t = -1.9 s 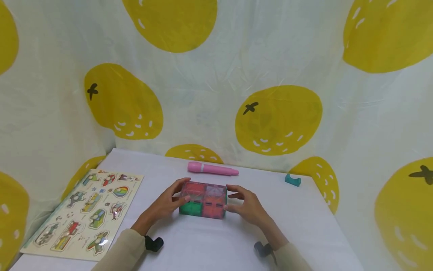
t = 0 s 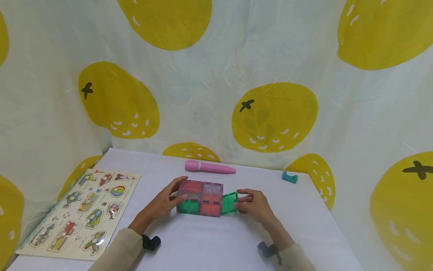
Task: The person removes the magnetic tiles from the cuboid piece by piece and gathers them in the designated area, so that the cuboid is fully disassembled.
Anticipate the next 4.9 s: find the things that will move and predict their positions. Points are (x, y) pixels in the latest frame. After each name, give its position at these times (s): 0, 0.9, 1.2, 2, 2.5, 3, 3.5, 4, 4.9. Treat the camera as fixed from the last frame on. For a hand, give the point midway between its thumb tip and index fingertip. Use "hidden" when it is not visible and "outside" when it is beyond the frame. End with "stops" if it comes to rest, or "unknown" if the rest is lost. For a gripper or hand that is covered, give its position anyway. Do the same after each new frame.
green square magnetic tile: (229, 202) (240, 188) stops
right hand: (240, 199) (254, 186) (254, 183) (254, 186) (250, 187) (232, 192) (225, 191) (225, 191) (226, 188)

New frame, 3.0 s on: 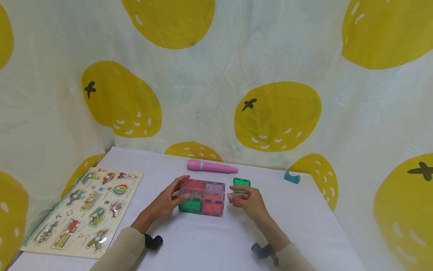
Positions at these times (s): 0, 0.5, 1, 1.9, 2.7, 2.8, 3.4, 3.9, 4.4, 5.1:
pink square magnetic tile: (214, 188) (214, 188) (215, 188) (215, 186) (231, 180) (235, 181) (261, 182) (267, 186) (268, 189) (269, 190)
right hand: (234, 192) (227, 191) (227, 191) (228, 187) (245, 179) (250, 179) (276, 181) (281, 184) (283, 189) (285, 190)

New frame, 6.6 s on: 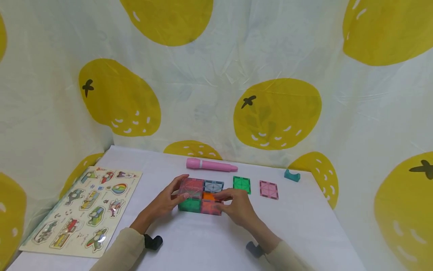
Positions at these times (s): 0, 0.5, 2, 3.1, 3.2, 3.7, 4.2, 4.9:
pink square magnetic tile: (212, 208) (212, 208) (259, 189) (295, 187) (295, 189) (299, 193) (299, 197) (298, 197)
right hand: (218, 202) (218, 203) (273, 187) (310, 187) (312, 189) (316, 194) (315, 196) (272, 180)

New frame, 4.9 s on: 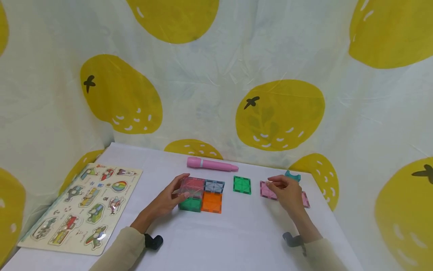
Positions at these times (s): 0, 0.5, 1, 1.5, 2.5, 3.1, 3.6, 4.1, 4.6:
blue square magnetic tile: (214, 186) (214, 186) (214, 186) (214, 186) (225, 180) (241, 196) (245, 204) (245, 208) (248, 207)
right hand: (274, 181) (242, 183) (225, 184) (218, 183) (237, 179) (256, 197) (261, 206) (261, 210) (253, 204)

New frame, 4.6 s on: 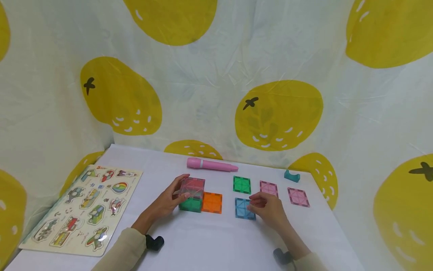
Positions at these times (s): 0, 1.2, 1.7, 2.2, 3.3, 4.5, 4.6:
orange square magnetic tile: (212, 202) (212, 202) (213, 201) (223, 198) (266, 207) (273, 211) (273, 211)
right hand: (253, 204) (219, 204) (220, 204) (230, 200) (273, 210) (278, 214) (274, 211)

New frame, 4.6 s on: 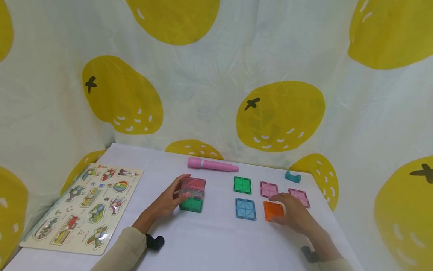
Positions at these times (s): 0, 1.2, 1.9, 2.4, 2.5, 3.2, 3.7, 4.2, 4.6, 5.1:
pink square magnetic tile: (194, 185) (194, 185) (194, 186) (194, 187) (194, 186) (195, 186) (193, 186) (205, 181) (225, 182) (250, 185)
right hand: (275, 212) (210, 189) (206, 188) (205, 188) (205, 188) (205, 188) (203, 187) (215, 183) (237, 184) (262, 188)

